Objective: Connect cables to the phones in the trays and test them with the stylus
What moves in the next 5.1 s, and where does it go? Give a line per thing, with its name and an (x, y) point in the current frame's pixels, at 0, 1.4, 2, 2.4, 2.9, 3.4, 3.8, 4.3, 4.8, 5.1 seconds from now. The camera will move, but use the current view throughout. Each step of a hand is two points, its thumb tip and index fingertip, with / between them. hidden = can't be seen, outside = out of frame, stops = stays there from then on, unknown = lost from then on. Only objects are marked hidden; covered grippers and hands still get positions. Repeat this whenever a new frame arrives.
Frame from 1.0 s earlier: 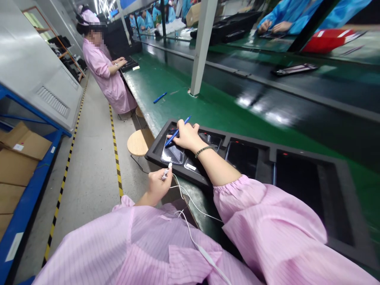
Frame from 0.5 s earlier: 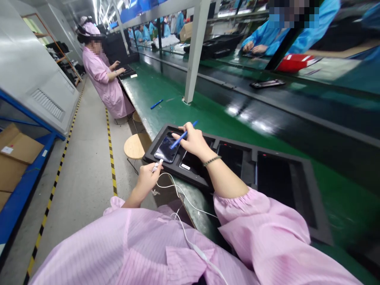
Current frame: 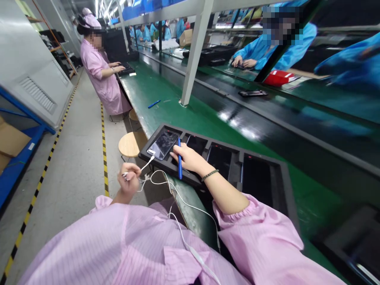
blue stylus pen: (180, 158) (190, 143) (217, 171) (217, 173) (214, 160) (227, 154) (221, 155) (221, 155) (246, 159) (246, 189)
white multi-plug cable bunch: (163, 181) (168, 201) (175, 193) (174, 198) (173, 196) (174, 201) (173, 198) (175, 200) (180, 219) (180, 212)
blue-edged smartphone: (194, 148) (189, 156) stops
blue-edged smartphone: (219, 162) (219, 162) (219, 162) (219, 162) (220, 169) (216, 173) (215, 173) (216, 174) (220, 176) (220, 176)
left hand: (131, 169)/(137, 169) (187, 178)/(183, 191) (177, 176)/(172, 186) (220, 209)/(217, 217) (219, 202)/(209, 207) (211, 196)/(208, 203) (211, 196)/(210, 203) (215, 192)/(211, 198) (211, 202)/(209, 198) (188, 165)/(184, 157)
right hand: (172, 154)/(179, 156) (184, 144)/(187, 140) (206, 166)/(215, 170) (209, 169)/(212, 172) (201, 154)/(209, 158) (216, 151)/(224, 151) (210, 153)/(217, 152) (212, 153)/(217, 153) (239, 152)/(246, 156) (238, 174)/(242, 177)

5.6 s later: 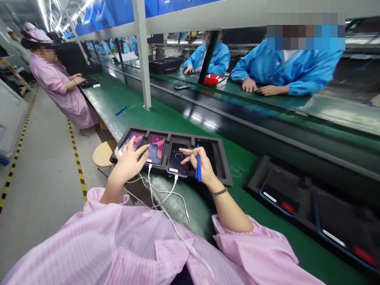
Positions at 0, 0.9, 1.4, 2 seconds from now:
blue stylus pen: (198, 162) (200, 160) (194, 165) (165, 161)
left hand: (146, 152)/(148, 147) (124, 150)/(127, 146) (127, 145)/(130, 142) (120, 145)/(124, 144)
right hand: (190, 154)/(194, 157) (193, 152)/(198, 155) (186, 159)/(192, 160) (158, 158)/(160, 157)

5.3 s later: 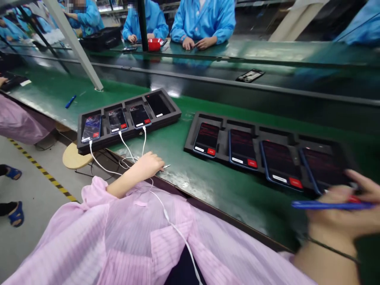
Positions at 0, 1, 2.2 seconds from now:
white multi-plug cable bunch: (132, 162) (142, 168) (142, 167)
left hand: (162, 169)/(159, 169) (201, 155)/(196, 161) (198, 159)/(202, 161)

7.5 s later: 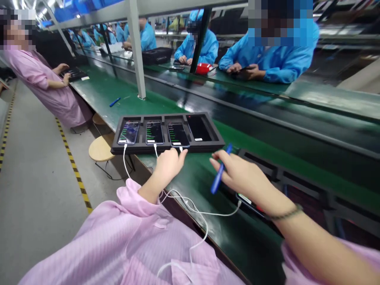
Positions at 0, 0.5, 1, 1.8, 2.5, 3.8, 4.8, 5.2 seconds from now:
blue stylus pen: (221, 169) (204, 131) (205, 121) (200, 122) (200, 127) (200, 129) (237, 140) (227, 137)
white multi-plug cable bunch: (169, 195) (170, 193) (173, 194) (176, 194) (176, 193) (188, 196) (171, 194) (171, 194)
blue-edged smartphone: (199, 129) (196, 125) (202, 126) (201, 133) stops
left hand: (184, 151)/(174, 157) (185, 150)/(179, 154) (182, 150)/(177, 155) (203, 151)/(206, 155) (201, 150)/(200, 159) (205, 152)/(211, 156) (195, 227)/(210, 249) (208, 248)/(219, 251)
right hand: (211, 161)/(214, 160) (204, 128)/(205, 131) (201, 123)/(202, 124) (197, 120)/(198, 122) (196, 124)/(198, 127) (195, 127)/(197, 128) (220, 130)/(216, 136) (214, 127)/(213, 133)

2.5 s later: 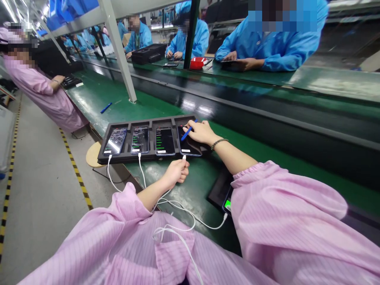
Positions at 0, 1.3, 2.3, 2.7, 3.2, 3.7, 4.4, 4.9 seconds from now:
blue stylus pen: (189, 131) (188, 132) (217, 148) (212, 143) (209, 145) (193, 143) (182, 139) (181, 151)
white multi-plug cable bunch: (163, 202) (177, 204) (156, 204) stops
left hand: (187, 157)/(185, 167) (192, 158)/(196, 163) (166, 247)/(180, 271) (176, 271)/(191, 272) (135, 176)/(143, 172) (119, 147)/(119, 142) (133, 151)/(134, 143) (141, 148)/(141, 143)
right hand: (183, 128)/(186, 131) (183, 131)/(186, 132) (199, 139)/(199, 143) (197, 134)/(199, 138) (192, 136)/(192, 141) (176, 135)/(178, 137) (172, 138)/(166, 137) (172, 148)/(167, 148)

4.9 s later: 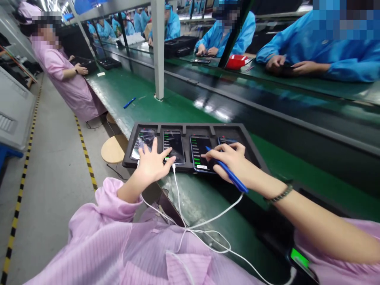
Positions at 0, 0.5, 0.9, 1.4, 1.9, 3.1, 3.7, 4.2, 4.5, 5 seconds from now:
blue stylus pen: (227, 170) (229, 164) (237, 173) (235, 158) (242, 161) (304, 175) (258, 165) (354, 199) outside outside
white multi-plug cable bunch: (186, 229) (186, 229) (186, 229) (186, 229) (186, 229) (186, 229) (186, 229) (186, 229) (186, 229) (193, 218)
left hand: (174, 158)/(170, 149) (168, 168)/(166, 155) (161, 165)/(161, 154) (170, 149)/(167, 143) (138, 135)/(141, 130) (120, 143)/(121, 131) (143, 193)/(153, 179) (185, 218)/(195, 216) (236, 262)/(245, 266) (293, 276)/(258, 265)
right hand: (214, 164)/(205, 162) (215, 158)/(205, 155) (219, 165)/(207, 162) (224, 153)/(213, 149) (231, 159)/(220, 153) (273, 164)/(259, 156) (246, 162)/(235, 155) (317, 185)/(297, 172) outside outside

